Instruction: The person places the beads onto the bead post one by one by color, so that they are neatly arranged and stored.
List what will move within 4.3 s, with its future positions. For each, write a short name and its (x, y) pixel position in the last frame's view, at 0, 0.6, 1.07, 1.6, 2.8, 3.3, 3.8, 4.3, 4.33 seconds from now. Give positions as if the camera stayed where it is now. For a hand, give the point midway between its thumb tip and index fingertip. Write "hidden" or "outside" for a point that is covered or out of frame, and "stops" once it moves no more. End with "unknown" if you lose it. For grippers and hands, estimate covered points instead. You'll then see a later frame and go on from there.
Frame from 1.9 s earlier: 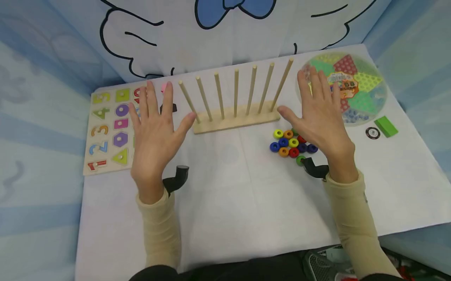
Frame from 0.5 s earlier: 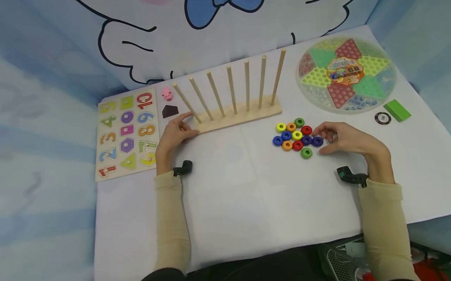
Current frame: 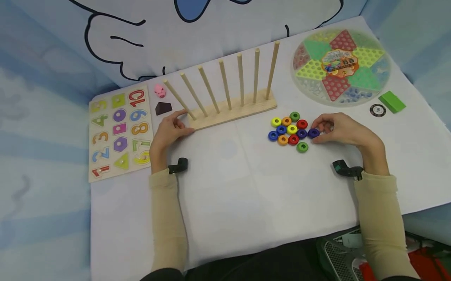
dark purple bead: (314, 133) (266, 92) (182, 71) (172, 76) (193, 117) stops
right hand: (312, 134) (267, 97) (178, 77) (167, 81) (190, 85) (307, 112) (303, 133) (304, 130) (304, 129)

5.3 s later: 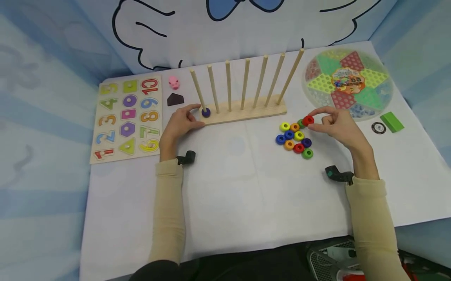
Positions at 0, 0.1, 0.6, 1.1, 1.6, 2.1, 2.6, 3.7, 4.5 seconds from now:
red bead: (308, 120) (301, 110) (217, 61) (210, 69) (218, 111) stops
green bead: (301, 123) (301, 123) (301, 123) (301, 123) (301, 123) (301, 123) (303, 122) (230, 58) (230, 109)
right hand: (308, 120) (302, 111) (223, 64) (211, 69) (290, 90) (312, 115) (303, 122) (233, 59) (307, 97)

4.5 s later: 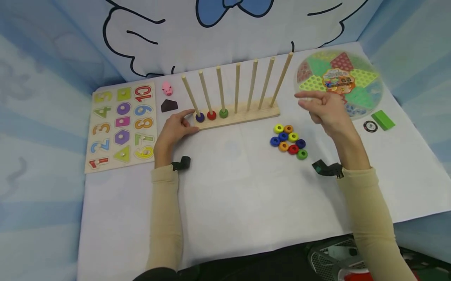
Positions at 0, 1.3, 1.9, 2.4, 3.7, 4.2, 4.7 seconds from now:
orange bead: (288, 129) (288, 127) (288, 126) (287, 125) (295, 114) (294, 104) (285, 79)
right hand: (297, 99) (288, 127) (287, 127) (287, 126) (296, 114) (295, 104) (287, 81)

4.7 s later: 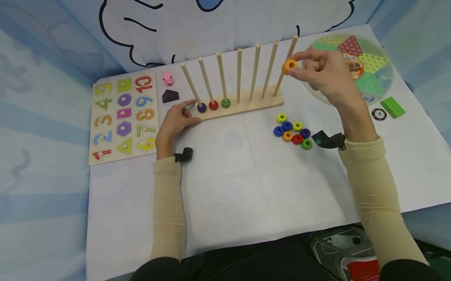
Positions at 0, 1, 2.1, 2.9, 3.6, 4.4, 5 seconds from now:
orange bead: (290, 67) (238, 44) (239, 100) stops
blue bead: (287, 126) (287, 126) (287, 126) (287, 125) (285, 106) (261, 44) (256, 56)
right hand: (292, 69) (239, 46) (301, 100) (288, 126) (286, 106) (264, 44) (260, 53)

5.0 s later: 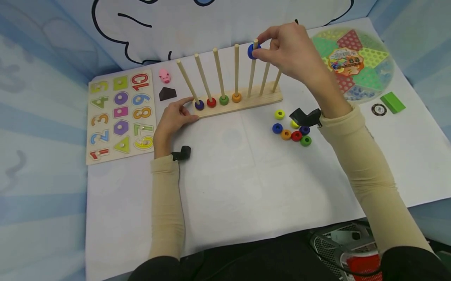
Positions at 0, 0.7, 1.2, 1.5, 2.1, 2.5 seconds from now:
blue bead: (254, 52) (249, 95) stops
yellow bead: (295, 124) (295, 124) (296, 123) (296, 123) (299, 105) (283, 30)
right hand: (257, 49) (302, 109) (297, 121) (296, 122) (299, 101) (286, 35)

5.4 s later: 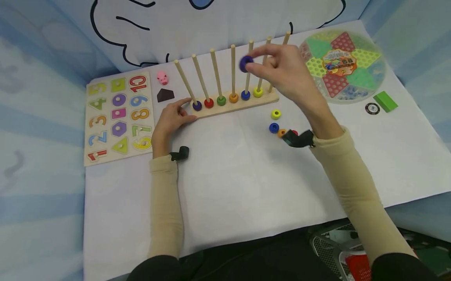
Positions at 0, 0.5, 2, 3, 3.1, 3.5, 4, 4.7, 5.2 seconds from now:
dark purple bead: (246, 64) (175, 59) (196, 102) stops
red bead: (295, 133) hidden (292, 135) (203, 50) (196, 47) (195, 60) (208, 99) stops
right hand: (251, 66) (176, 60) (293, 133) (206, 53) (198, 49) (197, 55) (293, 92) (300, 131) (302, 134)

